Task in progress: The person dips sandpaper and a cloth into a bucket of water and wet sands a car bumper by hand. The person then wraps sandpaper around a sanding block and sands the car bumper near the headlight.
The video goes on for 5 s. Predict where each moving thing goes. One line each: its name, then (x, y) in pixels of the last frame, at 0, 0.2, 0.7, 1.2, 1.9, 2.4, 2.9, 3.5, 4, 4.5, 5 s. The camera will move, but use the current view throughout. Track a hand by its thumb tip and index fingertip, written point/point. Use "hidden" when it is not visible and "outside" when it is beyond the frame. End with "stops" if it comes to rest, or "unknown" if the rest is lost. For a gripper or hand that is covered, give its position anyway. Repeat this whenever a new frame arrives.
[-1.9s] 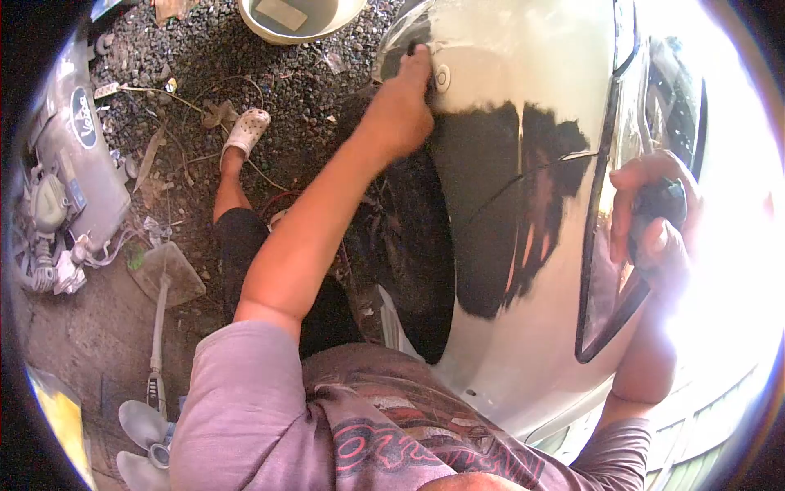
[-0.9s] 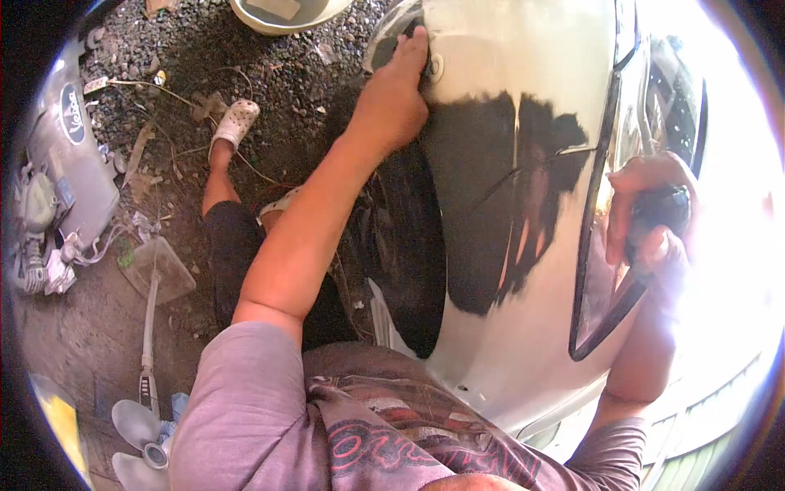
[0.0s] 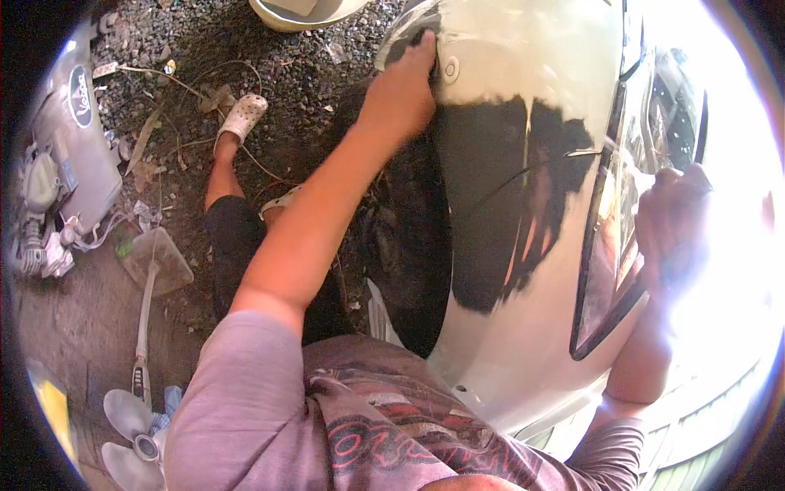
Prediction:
dark folded sandpaper: (423, 43) (425, 42) (411, 55) (420, 59) (401, 63) (404, 71) (392, 64) (399, 76) (393, 64) (390, 64) (404, 79)
wadded dark blue cloth: (677, 255) (677, 250) (679, 241) (677, 240) (675, 242) (671, 239) (677, 235) stops
left hand: (418, 86)/(426, 40) (421, 89)/(427, 41) (410, 77)/(406, 34) (417, 103)/(423, 56) (391, 81)/(390, 42) (401, 107)/(401, 63) (389, 81)/(386, 43) (391, 107)/(393, 69) (390, 82)/(385, 46) (384, 82)/(381, 54) (396, 108)/(397, 69)
right hand: (703, 187)/(673, 190) (701, 184)/(674, 193) (697, 178)/(677, 207) (688, 183)/(673, 209) (689, 199)/(673, 210) (698, 210)/(671, 217) (714, 212)/(677, 212) (710, 224)/(677, 214) (706, 214)/(677, 209) (706, 224)/(680, 211) (707, 223)/(677, 210)

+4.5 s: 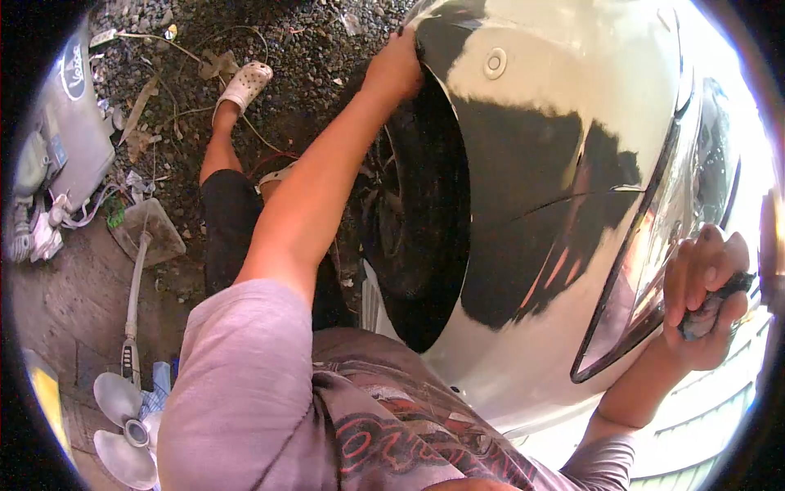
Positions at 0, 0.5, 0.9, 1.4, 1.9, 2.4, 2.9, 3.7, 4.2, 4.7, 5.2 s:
dark folded sandpaper: (415, 42) (430, 60) (434, 58) (429, 51) (421, 42) (435, 48) (436, 35) (436, 40) (432, 38) (441, 36) (434, 19)
left hand: (406, 60)/(405, 30) (418, 91)/(424, 49) (427, 107)/(432, 51) (418, 77)/(421, 34) (410, 61)/(411, 20) (418, 96)/(432, 45) (421, 76)/(428, 29) (419, 65)/(430, 20) (419, 55)/(421, 19) (455, 52)/(443, 34) (440, 21)/(432, 19)
right hand: (736, 309)/(716, 283) (738, 310)/(714, 282) (735, 325)/(714, 287) (729, 314)/(709, 286) (738, 318)/(712, 289) (731, 311)/(711, 291) (736, 312)/(713, 279) (733, 319)/(715, 270) (735, 312)/(715, 261) (727, 331)/(713, 277) (733, 326)/(718, 272)

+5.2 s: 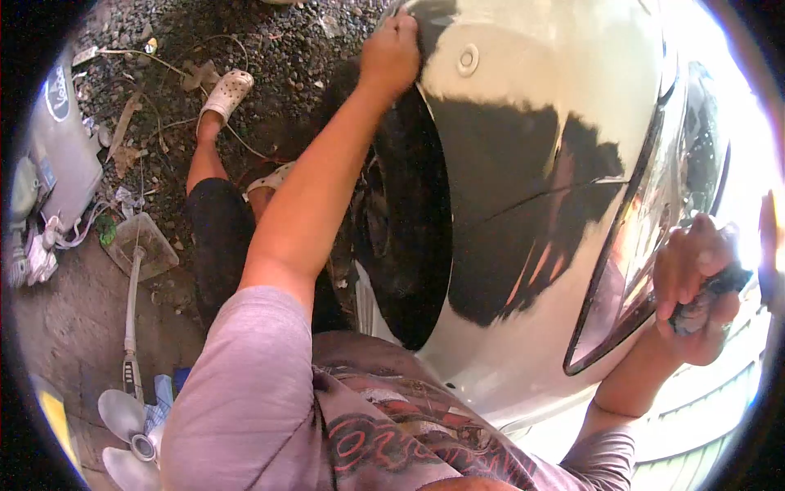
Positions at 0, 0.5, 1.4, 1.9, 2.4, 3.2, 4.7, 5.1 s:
dark folded sandpaper: (407, 18) (420, 35) (384, 49) (367, 57) (349, 55) (409, 54) hidden (398, 39)
wadded dark blue cloth: (704, 302) (702, 304) (697, 302) (690, 267) (695, 251) (696, 303) (701, 299) (705, 304)
left hand: (413, 20)/(405, 19) (435, 56)/(423, 36) (453, 32)/(448, 12) (372, 58)/(362, 48) (346, 55)/(342, 37) (435, 74)/(422, 50) (387, 74)/(403, 31) (385, 78)/(395, 34)
right hand: (723, 322)/(705, 267) (724, 315)/(702, 259) (722, 314)/(705, 245) (708, 279)/(710, 169) (693, 272)/(707, 175) (713, 280)/(704, 270) (717, 298)/(709, 282) (715, 297)/(706, 279)

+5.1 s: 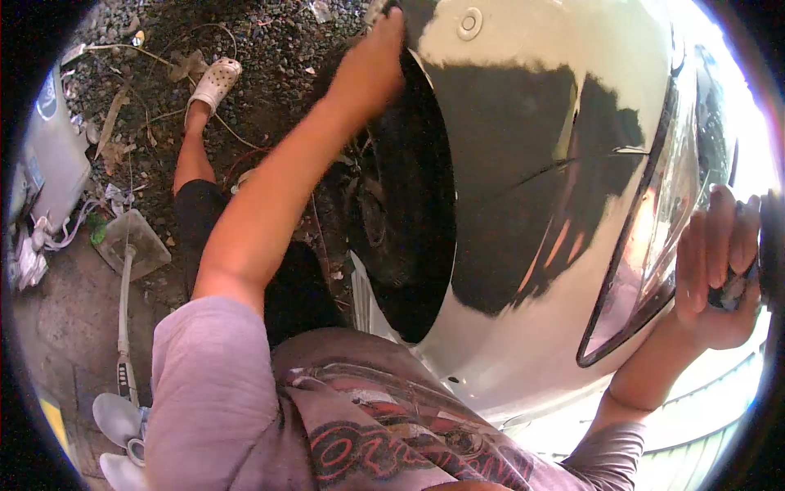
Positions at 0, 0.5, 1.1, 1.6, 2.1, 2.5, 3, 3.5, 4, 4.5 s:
dark folded sandpaper: (392, 12) (408, 16) (399, 16) (393, 15) (344, 26) (365, 7) (384, 6) (406, 5) outside (411, 0)
wadded dark blue cloth: (734, 286) (731, 287) (734, 280) (734, 283) (735, 272) (735, 268) (726, 281) (736, 277) (748, 281) (756, 283)
left hand: (379, 52)/(390, 8) (400, 54)/(412, 9) (375, 39)/outside (376, 60)/(390, 9) (341, 45)/(342, 9) (354, 0)/outside (392, 17)/outside (418, 20)/(412, 19) outside outside/(397, 3)
right hand: (744, 277)/(733, 260) (745, 277)/(733, 254) (747, 278)/(737, 253) (745, 279)/(735, 250) (751, 278)/(741, 244) (746, 281)/(736, 251) (739, 278)/(721, 256) (760, 254)/(734, 243) unknown

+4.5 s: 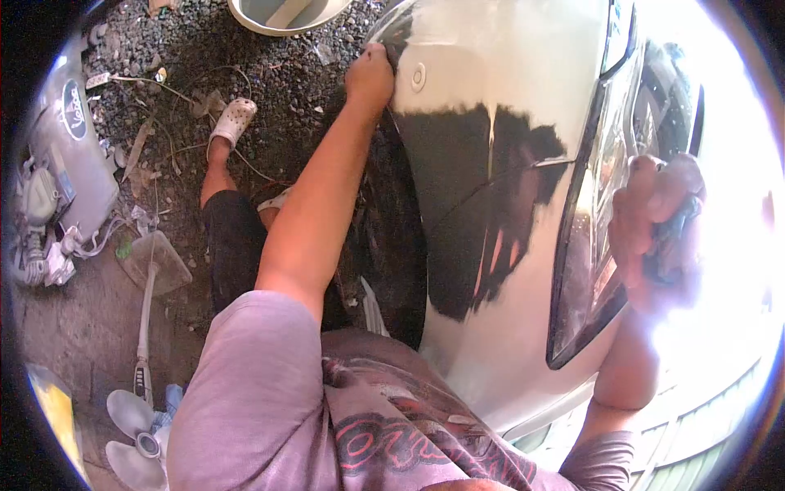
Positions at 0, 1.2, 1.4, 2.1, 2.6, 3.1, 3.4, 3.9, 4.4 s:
wadded dark blue cloth: (672, 243) (650, 245) (653, 246) (646, 239) (653, 240) (645, 222) (644, 223) (655, 240) (653, 239)
left hand: (379, 44)/(376, 54) (406, 65)/(404, 46) (408, 55)/(402, 36) (405, 68)/(404, 46) (394, 55)/(389, 42) (408, 86)/(402, 63) (399, 83)/(392, 61) (399, 87)/(393, 60) (380, 61)/(378, 58)
right hand: (696, 227)/(664, 210) (670, 239)/(648, 201) (671, 260)/(650, 209) (660, 249)/(642, 205) (670, 247)/(646, 207) (668, 225)/(636, 187) (659, 216)/(634, 182) (678, 240)/(650, 208) (682, 244)/(648, 205)

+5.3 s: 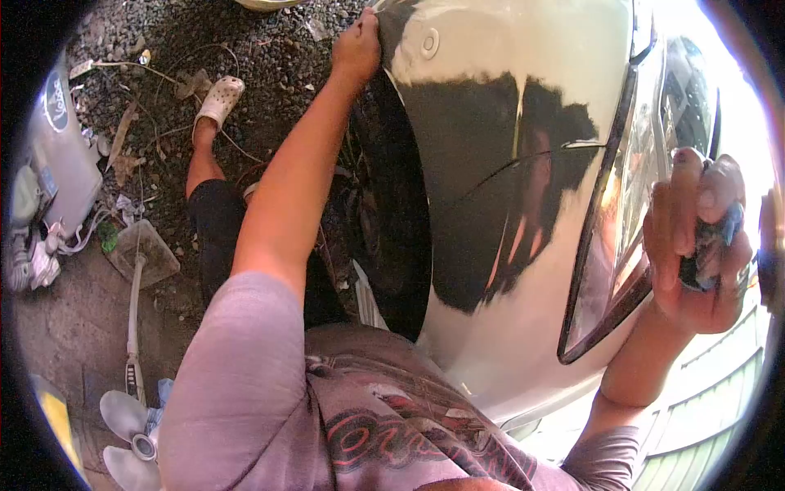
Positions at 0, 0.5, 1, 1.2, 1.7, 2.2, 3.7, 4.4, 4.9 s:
dark folded sandpaper: (373, 21) (373, 21) (396, 35) (392, 27) (384, 10) (407, 20) (387, 74) hidden hidden
wadded dark blue cloth: (709, 250) (704, 249) (702, 248) (705, 247) (706, 251) (709, 248) (717, 254) (752, 166) hidden
left hand: (373, 16)/(370, 13) (387, 33)/(380, 24) (411, 59)/(401, 34) (398, 17)/(389, 4) (401, 25)/(390, 10) (427, 42)/(415, 17) (373, 89)/(384, 45) unknown
right hand: (730, 260)/(701, 207) (725, 261)/(700, 204) (717, 270)/(695, 200) (723, 266)/(698, 202) (723, 261)/(695, 202) (743, 241)/(695, 203) (752, 251)/(689, 205) unknown

